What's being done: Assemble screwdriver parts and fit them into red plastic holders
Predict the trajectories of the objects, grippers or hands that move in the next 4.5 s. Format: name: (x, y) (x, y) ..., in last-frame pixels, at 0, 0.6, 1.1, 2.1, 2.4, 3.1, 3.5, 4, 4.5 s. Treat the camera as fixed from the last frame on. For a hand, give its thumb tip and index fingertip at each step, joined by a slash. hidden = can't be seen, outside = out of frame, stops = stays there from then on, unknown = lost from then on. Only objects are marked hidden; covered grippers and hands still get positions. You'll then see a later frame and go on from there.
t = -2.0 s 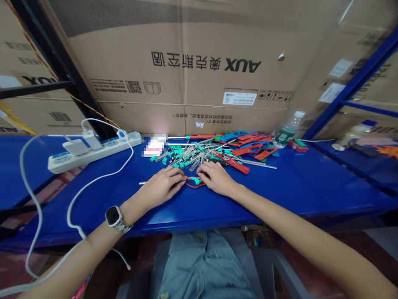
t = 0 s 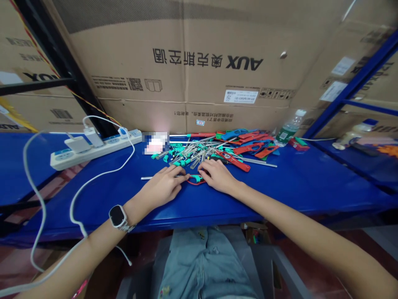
red plastic holder with green-capped screwdriver bits: (195, 180) (192, 181) (193, 176) (211, 171) (211, 171) (211, 171) (211, 171) (195, 176) (195, 177)
red plastic holder cover with black grip: (234, 162) (234, 162) (234, 162) (229, 156) (227, 158) (204, 159) (196, 165) (193, 171) (194, 173)
left hand: (180, 181)/(191, 180) (184, 182)/(191, 179) (191, 178)/(193, 172) (220, 155)/(216, 155) (218, 155)/(216, 155) (204, 155)/(205, 155) (192, 161)/(191, 163) (189, 179)/(190, 172) (190, 178)/(193, 171)
right hand: (199, 172)/(199, 174) (194, 182)/(190, 181) (197, 176)/(191, 173) (226, 159)/(228, 152) (228, 166)/(225, 152) (202, 167)/(198, 155) (196, 173)/(193, 162) (196, 180)/(195, 171) (194, 180)/(194, 172)

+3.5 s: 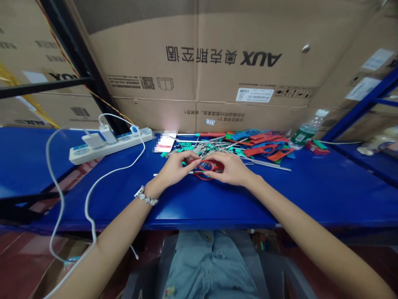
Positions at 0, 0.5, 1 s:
left hand: (201, 161)/(200, 162) (197, 179)/(199, 172) (198, 178)/(202, 171)
right hand: (205, 173)/(202, 162) (205, 180)/(203, 171) (202, 180)/(203, 172)

